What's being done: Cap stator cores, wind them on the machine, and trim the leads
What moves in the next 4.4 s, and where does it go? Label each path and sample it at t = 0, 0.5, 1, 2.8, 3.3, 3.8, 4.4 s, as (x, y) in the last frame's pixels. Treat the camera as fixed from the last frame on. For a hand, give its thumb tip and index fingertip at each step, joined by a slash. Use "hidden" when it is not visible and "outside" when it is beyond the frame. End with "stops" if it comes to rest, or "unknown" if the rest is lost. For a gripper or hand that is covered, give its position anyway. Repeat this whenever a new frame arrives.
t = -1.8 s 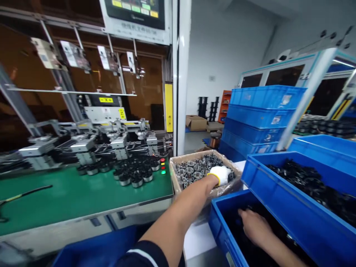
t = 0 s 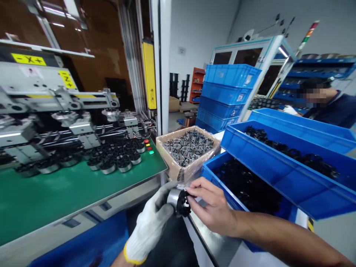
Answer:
silver stator core: (176, 200) (174, 194) (172, 189) hidden (173, 208) (156, 201) (172, 209)
black plastic end cap: (184, 203) (181, 194) (180, 191) hidden hidden (148, 204) (164, 209)
black pronged plastic cap: hidden hidden hidden hidden hidden (237, 125) (182, 207)
right hand: (191, 195)/(184, 193) (183, 191)/(182, 187) (184, 205)/(182, 183) (213, 136)/(217, 133) (243, 121)/(245, 138) (235, 124)/(235, 124) (192, 211)/(181, 192)

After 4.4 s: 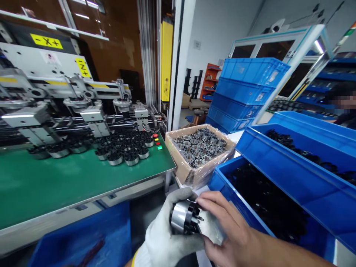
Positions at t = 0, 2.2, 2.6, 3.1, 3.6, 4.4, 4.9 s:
silver stator core: (180, 217) (204, 184) (197, 209) (204, 212) (202, 211) (196, 217) (78, 165)
black plastic end cap: (171, 216) hidden (195, 220) (202, 223) (203, 225) (195, 229) hidden
black pronged plastic cap: (193, 219) (216, 181) (200, 197) (207, 202) (206, 199) (198, 206) (76, 158)
left hand: (198, 241)/(184, 195) (206, 193)/(199, 177) (204, 220)/(199, 186) (210, 235)/(208, 195) (207, 223)/(204, 193) (200, 228)/(201, 201) (86, 162)/(78, 162)
right hand: (207, 226)/(196, 203) (227, 198)/(223, 173) (205, 216)/(208, 195) (215, 215)/(215, 198) (212, 217)/(214, 192) (206, 222)/(199, 204) unknown

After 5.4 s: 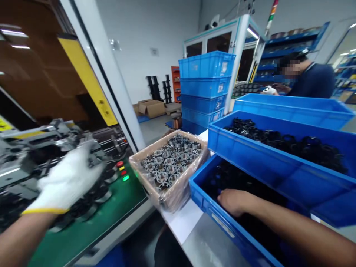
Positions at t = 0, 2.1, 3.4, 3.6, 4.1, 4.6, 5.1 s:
silver stator core: hidden outside (178, 246) (182, 244) (166, 253) (126, 265) outside
black plastic end cap: hidden outside (169, 246) (171, 244) (158, 259) outside outside
left hand: (117, 152)/(108, 139) outside/(148, 226) unknown
right hand: (227, 211)/(231, 213) outside (162, 242)/(162, 212) (202, 138)/(202, 133) unknown

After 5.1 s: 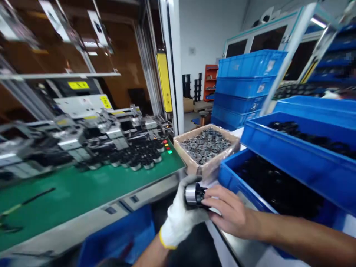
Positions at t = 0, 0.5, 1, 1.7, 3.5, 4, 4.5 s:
silver stator core: (191, 194) (196, 201) (197, 200) (201, 210) hidden (210, 198) (206, 204)
black plastic end cap: (193, 204) (189, 204) (192, 204) (190, 212) hidden (204, 212) (207, 220)
black pronged plastic cap: (201, 195) (204, 200) (204, 199) (212, 210) hidden (212, 188) (205, 194)
left hand: (209, 215)/(198, 182) (213, 222)/(201, 187) (210, 220)/(202, 185) (205, 226)/(201, 190) (224, 202)/(229, 190) (214, 208)/(202, 181) (225, 228)/(212, 194)
right hand: (215, 206)/(208, 205) (215, 213)/(209, 198) (217, 210)/(205, 201) (212, 211)/(210, 207) (218, 217)/(212, 189) (215, 207)/(209, 190) (216, 211)/(210, 198)

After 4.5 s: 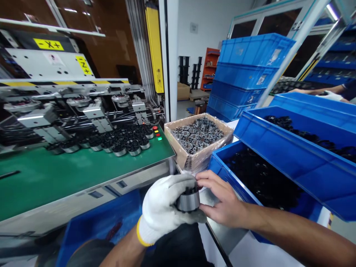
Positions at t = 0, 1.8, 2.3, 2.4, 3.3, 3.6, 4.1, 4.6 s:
silver stator core: (189, 200) hidden hidden hidden (75, 152) stops
black pronged plastic cap: (189, 188) hidden hidden hidden (73, 146) stops
silver stator core: hidden hidden hidden hidden (159, 189) (169, 202) (171, 202) (172, 198)
black plastic end cap: hidden hidden hidden hidden (217, 149) (184, 196) (179, 205) (180, 202)
right hand: (198, 200)/(194, 188) (233, 168)/(226, 163) (240, 183)/(232, 180) (241, 183)/(234, 182) (216, 157)/(214, 144) (182, 212)/(177, 184) (179, 218)/(175, 197) (181, 214)/(175, 195)

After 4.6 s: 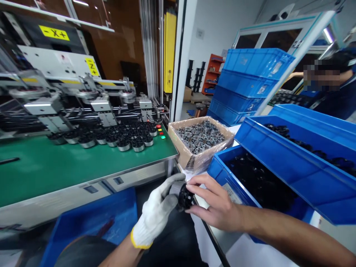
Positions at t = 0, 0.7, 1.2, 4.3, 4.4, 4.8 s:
silver stator core: (176, 194) (174, 189) (172, 181) (166, 186) (165, 189) (181, 198)
black plastic end cap: (186, 197) (184, 192) (182, 189) hidden hidden hidden
black pronged plastic cap: hidden hidden hidden hidden (256, 117) (190, 201)
left hand: (176, 193)/(180, 177) (182, 194)/(179, 175) (178, 189)/(173, 167) (163, 188)/(172, 171) (169, 203)/(172, 172) (190, 226)/(183, 181)
right hand: (188, 207)/(186, 188) (183, 204)/(185, 185) (178, 210)/(184, 177) unknown

